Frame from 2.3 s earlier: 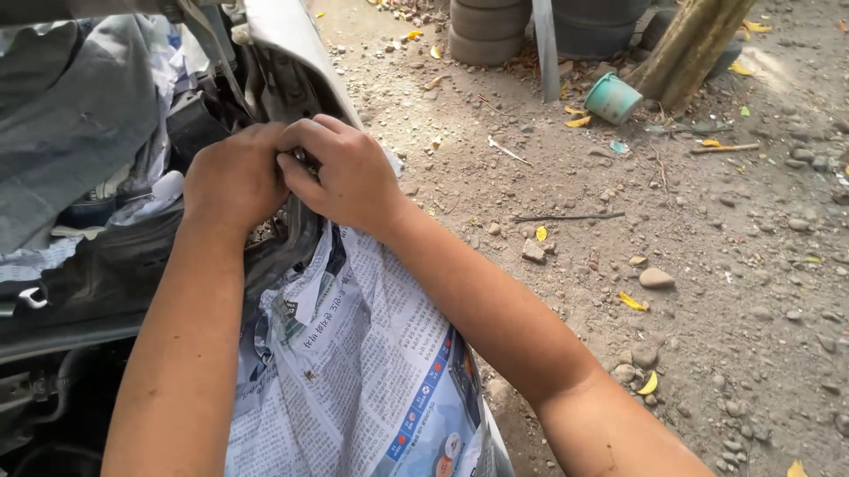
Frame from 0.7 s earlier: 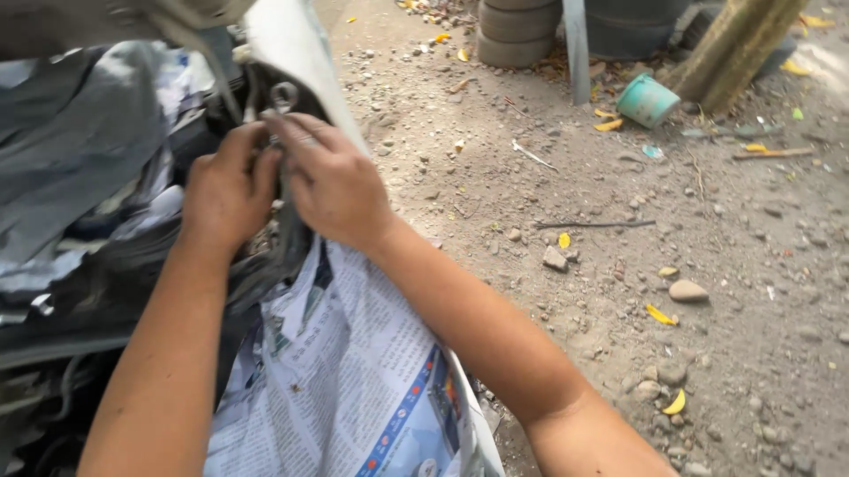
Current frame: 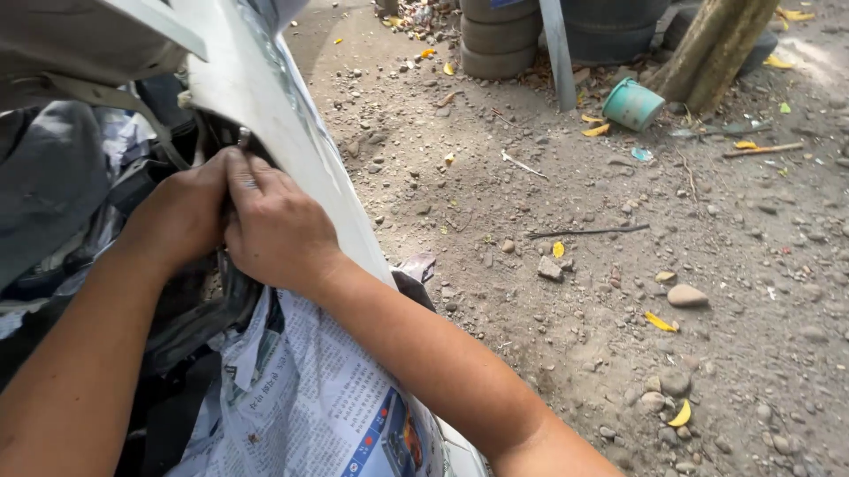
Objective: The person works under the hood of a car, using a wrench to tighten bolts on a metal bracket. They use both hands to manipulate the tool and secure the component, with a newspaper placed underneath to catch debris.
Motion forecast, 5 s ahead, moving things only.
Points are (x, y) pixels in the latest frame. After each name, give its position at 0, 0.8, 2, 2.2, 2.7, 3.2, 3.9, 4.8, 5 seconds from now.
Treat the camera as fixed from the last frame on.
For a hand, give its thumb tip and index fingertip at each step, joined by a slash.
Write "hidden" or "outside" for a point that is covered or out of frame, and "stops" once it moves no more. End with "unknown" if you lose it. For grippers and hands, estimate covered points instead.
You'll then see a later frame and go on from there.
left hand: (227, 179)/(224, 144) (268, 150)/(268, 153) (271, 154)/(270, 145) (270, 143)/(269, 136) (268, 141)/(265, 135) (277, 166)/(277, 151) (272, 158)/(271, 147) (279, 152)/(275, 138) (280, 151)/(277, 137)
right hand: (236, 214)/(226, 143) (226, 257)/(233, 251) (225, 260)/(241, 248) (229, 265)/(241, 250) (229, 269)/(237, 251) (231, 261)/(239, 248) (236, 270)/(245, 257) (239, 267)/(246, 254) (243, 269)/(247, 253)

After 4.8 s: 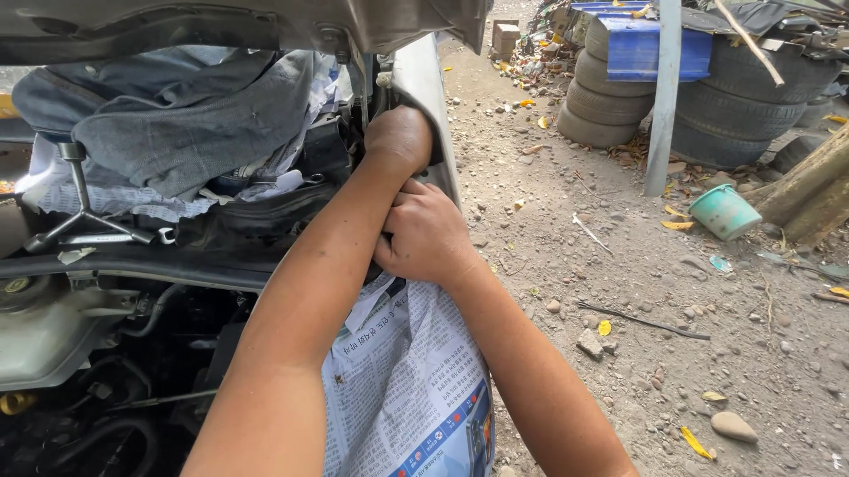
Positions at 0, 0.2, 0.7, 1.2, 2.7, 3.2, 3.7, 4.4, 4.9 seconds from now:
small metal combination wrench: hidden hidden hidden hidden hidden hidden hidden (384, 151) (369, 174)
left hand: (413, 154)/(413, 142) (413, 153)/(414, 142) (411, 158)/(413, 146) (410, 141)/(410, 138) (416, 147)/(416, 139) (431, 152)/(433, 148) (432, 162)/(436, 154) (373, 154)/(385, 141) (379, 152)/(386, 158)
right hand: (375, 239)/(380, 229) (377, 241)/(381, 229) (377, 239)/(381, 226) (383, 244)/(390, 232) (389, 245)/(393, 231) (383, 243)/(386, 233) (381, 245)/(382, 234) (387, 155)/(397, 112) (381, 155)/(382, 136)

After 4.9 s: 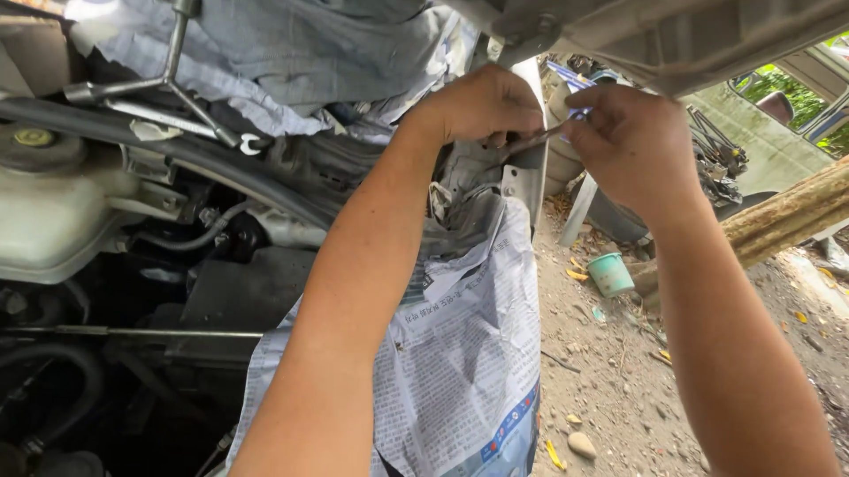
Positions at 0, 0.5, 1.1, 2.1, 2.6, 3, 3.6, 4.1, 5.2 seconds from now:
small metal combination wrench: (535, 139) (533, 103) (529, 96) (536, 98) (521, 101) (514, 107) (520, 109) (527, 126) (532, 105)
left hand: (542, 124)/(536, 132) (519, 96)/(510, 104) (518, 96)/(511, 106) (517, 89)/(523, 90) (508, 88)/(514, 99) (499, 78)/(512, 89) (498, 78)/(509, 84) (496, 80)/(509, 85) (510, 81)/(517, 84)
right hand: (565, 130)/(571, 114) (545, 93)/(548, 81) (537, 99)/(542, 88) (552, 93)/(548, 74) (528, 107)/(524, 87) (525, 117)/(530, 114) (529, 115)/(525, 100) (554, 146)/(544, 132) (551, 103)/(545, 98)

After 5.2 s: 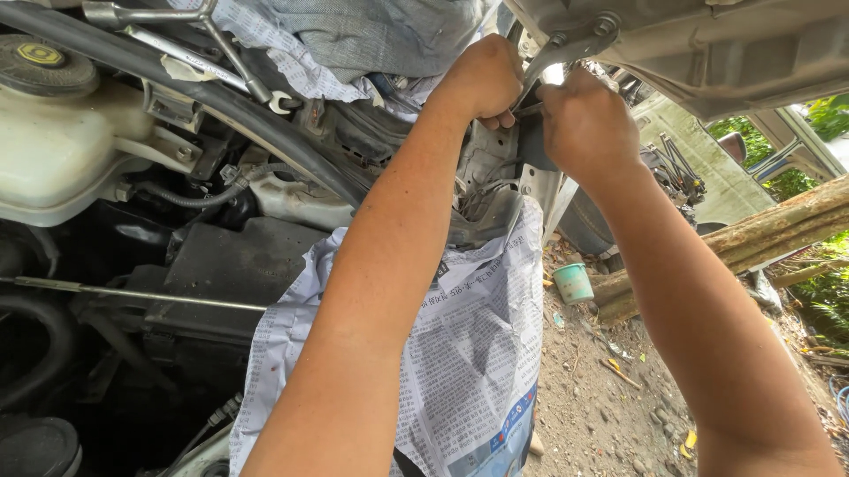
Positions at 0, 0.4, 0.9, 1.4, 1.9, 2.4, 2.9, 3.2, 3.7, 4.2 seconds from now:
small metal combination wrench: (531, 110) (533, 110) (537, 107) (540, 101) (536, 101) (538, 162) (483, 173) (495, 161) (529, 121) (561, 94)
left hand: (512, 83)/(518, 88) (513, 87)/(520, 89) (514, 81)/(523, 85) (528, 78)/(534, 71) (534, 65)/(531, 60) (534, 69)/(528, 60) (527, 71)/(523, 60) (531, 69)/(525, 62) (530, 75)/(525, 69) (549, 108)/(545, 99)
right hand: (551, 110)/(545, 104) (551, 106)/(555, 95) (557, 98)/(561, 83) (558, 89)/(564, 106) (554, 82)/(573, 92) (596, 136)/(574, 132) (491, 178)/(489, 173) (505, 154)/(513, 145) (559, 100)/(565, 101) (571, 82)/(587, 103)

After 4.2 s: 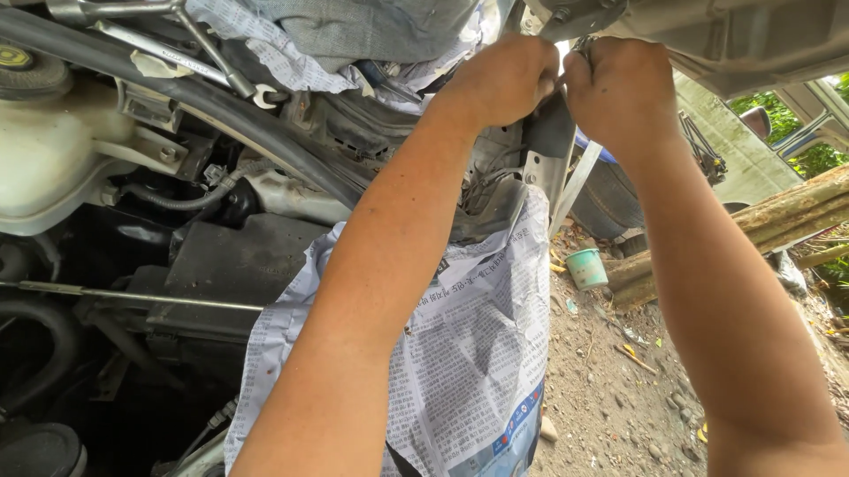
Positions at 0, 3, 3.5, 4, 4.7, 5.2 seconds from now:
left hand: (550, 94)/(545, 84) (326, 144)/(311, 112) unknown

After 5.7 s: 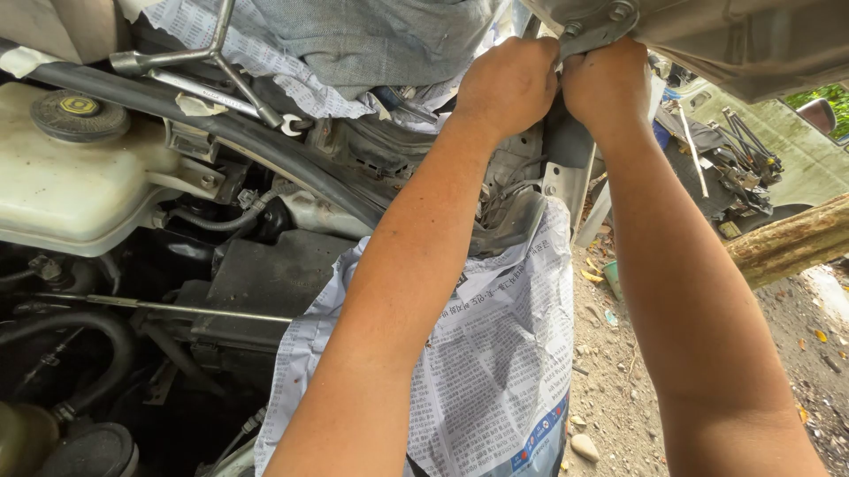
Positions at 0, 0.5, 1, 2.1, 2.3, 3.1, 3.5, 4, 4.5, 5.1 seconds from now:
small metal combination wrench: hidden hidden hidden (553, 104) (553, 106) (555, 114) (553, 120) (553, 115) (561, 120) (558, 127)
right hand: (576, 52)/(589, 56) (567, 74)/(580, 77) (547, 114)/(557, 114) (564, 83)/(583, 91) (557, 83)/(574, 90) (572, 91)/(583, 108) (574, 100)/(578, 110) (579, 103)/(582, 100) (584, 138)/(576, 121) (583, 146)/(576, 129)

